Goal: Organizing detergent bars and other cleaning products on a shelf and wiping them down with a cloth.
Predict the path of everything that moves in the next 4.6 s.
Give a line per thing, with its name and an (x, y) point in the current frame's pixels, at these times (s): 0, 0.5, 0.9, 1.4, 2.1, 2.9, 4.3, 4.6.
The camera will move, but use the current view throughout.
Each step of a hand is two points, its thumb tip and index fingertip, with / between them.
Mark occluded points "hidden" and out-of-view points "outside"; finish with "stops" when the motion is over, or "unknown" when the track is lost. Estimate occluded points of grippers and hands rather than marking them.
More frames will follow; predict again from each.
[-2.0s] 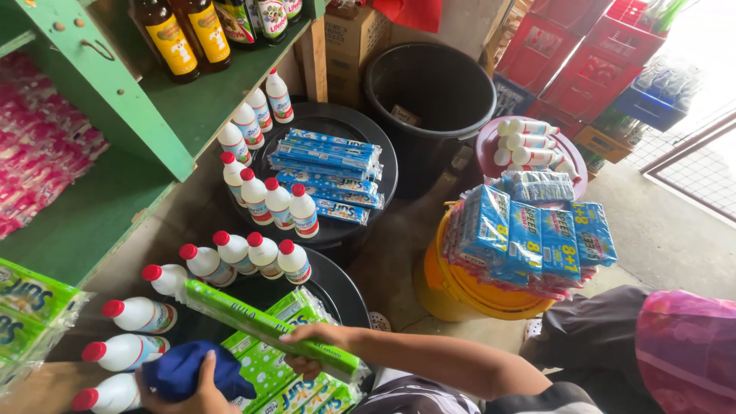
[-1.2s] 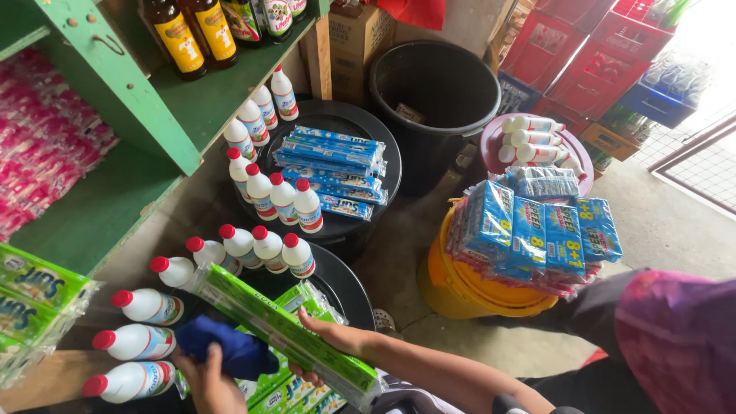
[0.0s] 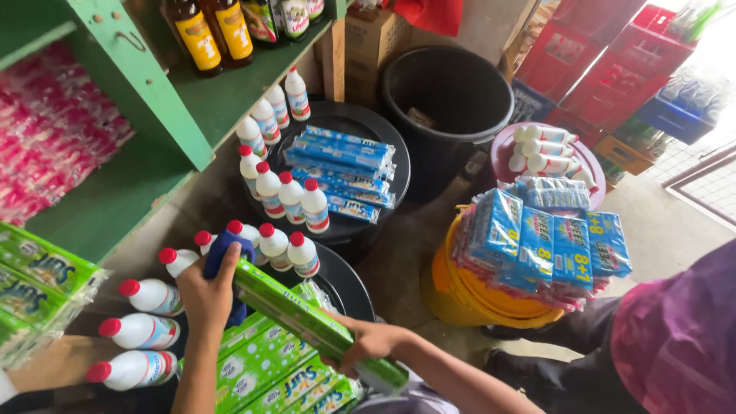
dark blue cloth: (228, 265) (212, 249) (207, 261) (279, 281) (264, 176) (363, 229) (162, 354) (121, 320)
green Surf detergent bar: (308, 322) (306, 283) (318, 281) (310, 250) (311, 215) (306, 208) (45, 290) outside
left hand: (227, 243)/(216, 251) (224, 228)/(217, 245) (211, 232)/(210, 241) (252, 221)/(254, 215) (276, 188)/(240, 179) (379, 235)/(361, 222) (138, 337)/(139, 341) (66, 320)/(49, 338)
right hand: (344, 375)/(305, 319) (354, 320)/(301, 274) (357, 312)/(301, 270) (324, 273)/(296, 255) (372, 280)/(321, 250) (361, 221)/(329, 221) (100, 320)/(89, 301) (84, 305)/(63, 275)

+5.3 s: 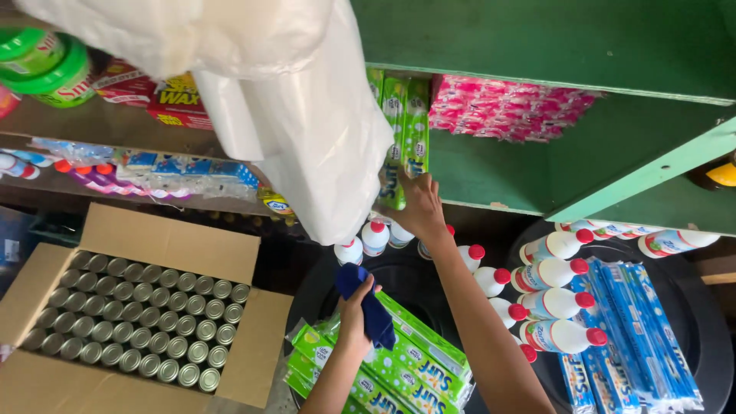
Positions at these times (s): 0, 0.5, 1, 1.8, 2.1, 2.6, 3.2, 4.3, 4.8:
dark blue cloth: (367, 304) (345, 357) (338, 382) (363, 379) (365, 385) (325, 372) (314, 358) (421, 288) (452, 316)
green Surf detergent bar: (392, 136) (391, 150) (406, 203) stops
green Surf detergent bar: hidden hidden hidden (399, 361) (399, 361) (390, 357) (403, 356) outside outside
left hand: (368, 276)/(363, 275) (346, 329)/(347, 329) (344, 360)/(341, 357) (371, 356)/(378, 359) (373, 365)/(379, 365) (334, 350)/(341, 353) (330, 331)/(338, 348) (447, 301)/(433, 273) (480, 330)/(452, 313)
right hand: (382, 203)/(398, 163) (387, 195)/(401, 153) (415, 210)/(431, 186) outside/(427, 386) (422, 392)/(418, 373) (415, 381)/(417, 367) (429, 377)/(430, 368) outside outside

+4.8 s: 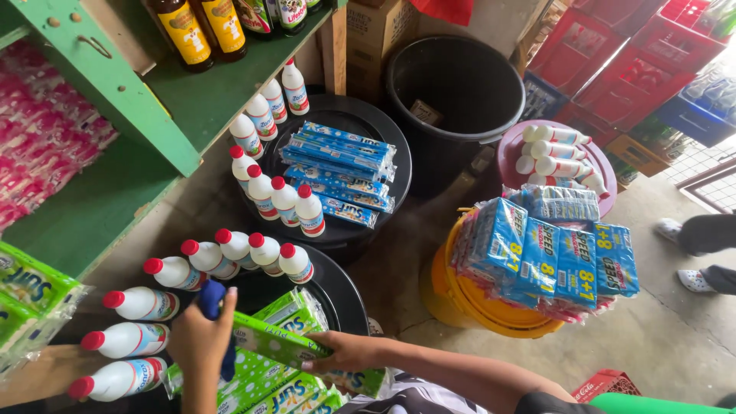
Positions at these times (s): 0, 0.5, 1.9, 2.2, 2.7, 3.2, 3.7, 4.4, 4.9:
dark blue cloth: (214, 308) (232, 282) (256, 340) (254, 347) (188, 302) (64, 342) (137, 326) (160, 305) (139, 297)
green Surf detergent bar: (293, 350) (305, 335) (214, 294) (174, 271) (182, 313) (163, 347) (153, 313) (76, 256) (33, 256)
left hand: (235, 289)/(217, 305) (249, 277)/(229, 262) (273, 340)/(244, 349) (239, 338)/(245, 336) (188, 296)/(157, 308) (10, 337)/(26, 335) (122, 326)/(119, 328) (113, 288)/(125, 275) (102, 294)/(103, 290)
right hand: (303, 367)/(296, 353) (317, 366)/(302, 330) (255, 276)/(245, 291) (211, 289)/(209, 286) (216, 273)/(197, 307) (212, 356)/(175, 365) (178, 313)/(164, 301) (98, 273)/(86, 241) (86, 265)/(66, 246)

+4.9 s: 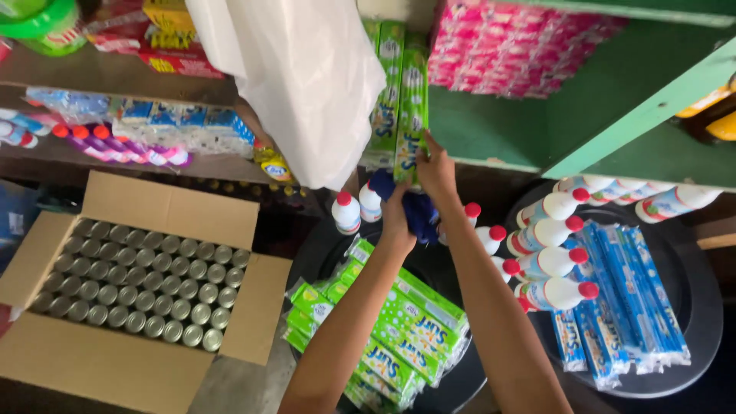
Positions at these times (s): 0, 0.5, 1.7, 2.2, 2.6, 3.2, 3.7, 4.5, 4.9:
dark blue cloth: (414, 209) (385, 244) (342, 345) (285, 360) (312, 337) (326, 312) (439, 334) (482, 283) (495, 344)
green Surf detergent bar: hidden hidden (339, 360) (339, 360) (349, 361) (395, 361) outside outside outside
left hand: (407, 184)/(408, 180) (391, 223)/(393, 217) (340, 320)/(351, 322) (278, 334)/(285, 339) (317, 315)/(326, 316) (332, 293)/(321, 272) (448, 347)/(438, 320) (517, 306)/(490, 285) (498, 325)/(482, 309)
right hand: (419, 154)/(428, 132) (400, 192)/(418, 155) (425, 149)/(430, 135) (371, 383)/(385, 357) (354, 382)/(376, 361) (387, 386)/(394, 374) outside outside outside

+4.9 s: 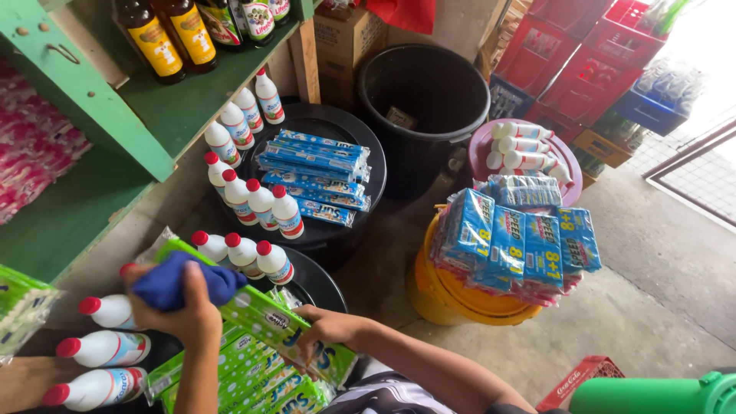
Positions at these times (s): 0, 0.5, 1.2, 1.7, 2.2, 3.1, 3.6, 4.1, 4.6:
dark blue cloth: (184, 283) (236, 279) (281, 293) (283, 292) (262, 268) (205, 201) (302, 276) (276, 303) (270, 226)
green Surf detergent bar: (255, 310) (275, 291) (259, 253) (246, 262) (238, 274) (263, 241) (232, 162) (274, 204) (237, 213)
left hand: (154, 278)/(150, 283) (250, 280)/(223, 277) (303, 295)/(272, 281) (296, 295)/(293, 277) (269, 273)/(272, 238) (234, 197)/(214, 172) (323, 269)/(271, 252) (285, 276)/(262, 276) (291, 227)/(279, 206)
right hand: (305, 361)/(278, 347) (318, 334)/(294, 319) (310, 318)/(270, 272) (300, 320)/(260, 279) (298, 330)/(271, 299) (305, 295)/(282, 243) (277, 226)/(265, 211) (266, 215)/(255, 211) (291, 208)/(243, 219)

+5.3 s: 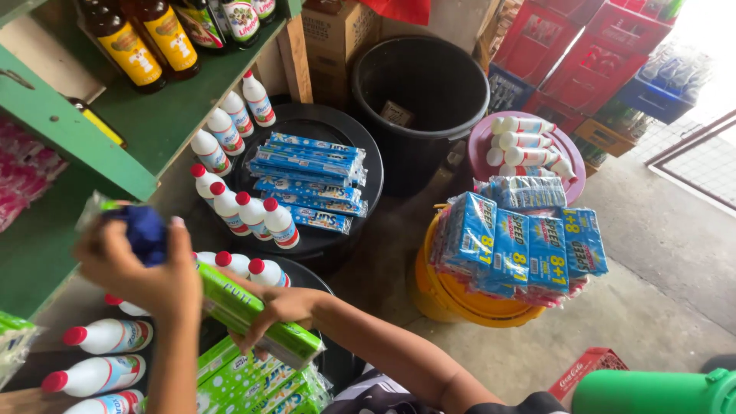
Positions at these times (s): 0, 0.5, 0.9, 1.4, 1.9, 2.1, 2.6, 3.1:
dark blue cloth: (140, 233) (95, 273) (59, 320) (29, 408) outside outside outside outside
green Surf detergent bar: (213, 287) (212, 304) (196, 306) (70, 333) outside outside outside outside
left hand: (168, 227)/(132, 214) (94, 250)/(93, 252) (89, 319)/(51, 315) (48, 392)/(17, 402) outside outside (14, 408)/outside (19, 404)/outside
right hand: (240, 338)/(205, 268) (268, 349)/(205, 287) (275, 325)/(239, 289) (149, 338)/(139, 334) outside outside outside outside

